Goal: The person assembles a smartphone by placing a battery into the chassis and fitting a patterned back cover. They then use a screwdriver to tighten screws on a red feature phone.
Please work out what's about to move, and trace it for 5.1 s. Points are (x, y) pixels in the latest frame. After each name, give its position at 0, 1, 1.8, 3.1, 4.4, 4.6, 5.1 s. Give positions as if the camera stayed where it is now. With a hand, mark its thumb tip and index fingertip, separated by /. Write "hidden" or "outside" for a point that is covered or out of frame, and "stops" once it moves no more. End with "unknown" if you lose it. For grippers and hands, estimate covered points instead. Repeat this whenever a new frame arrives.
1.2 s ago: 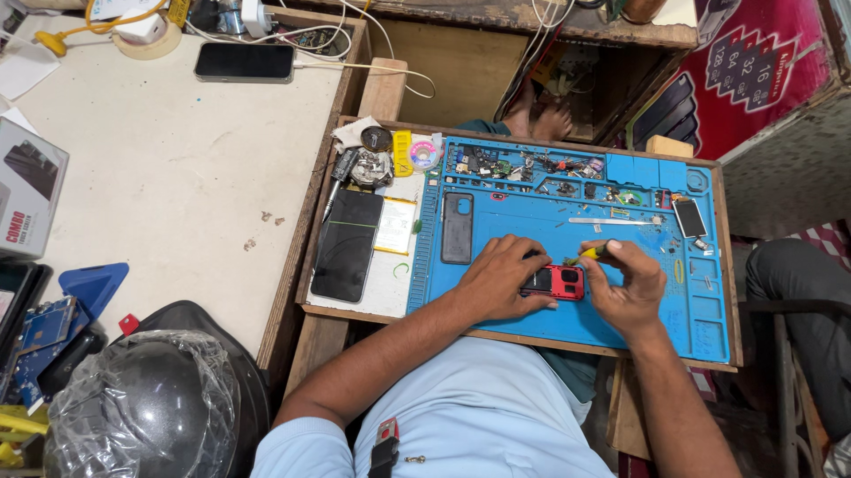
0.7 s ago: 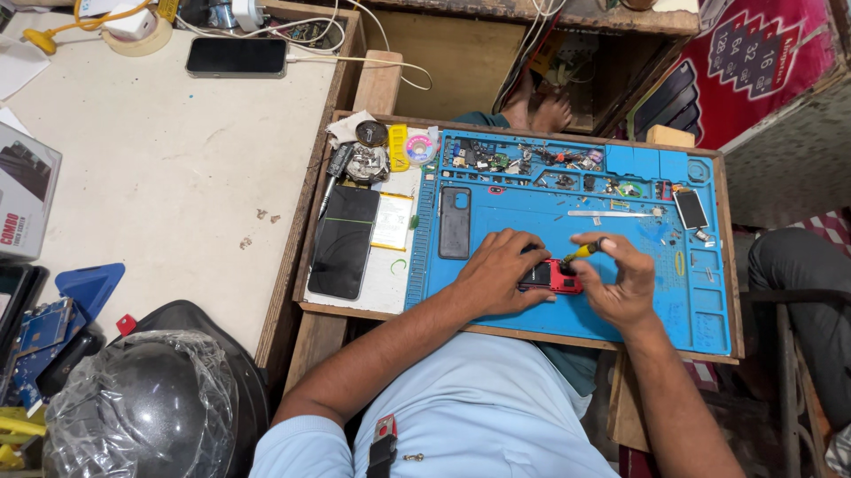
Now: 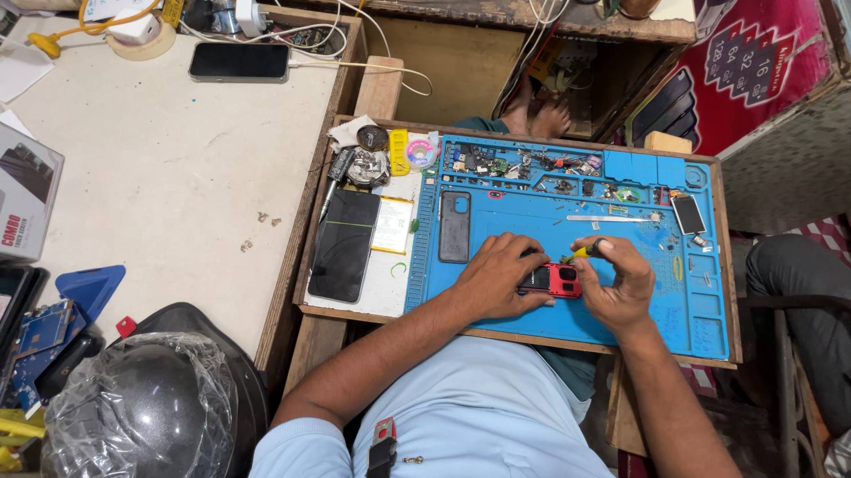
yellow and black screwdriver: (584, 252) (583, 251) (592, 254) (586, 233) (591, 234) (589, 241) (598, 237)
left hand: (549, 309)/(544, 263) (550, 309)/(546, 263) (560, 309)/(562, 265) (553, 284)/(550, 241) (549, 291)/(548, 246) (554, 296)/(552, 250) (555, 297)/(554, 252)
right hand: (574, 261)/(605, 245) (580, 261)/(608, 243) (579, 264)/(600, 246) (586, 242)/(616, 224) stops

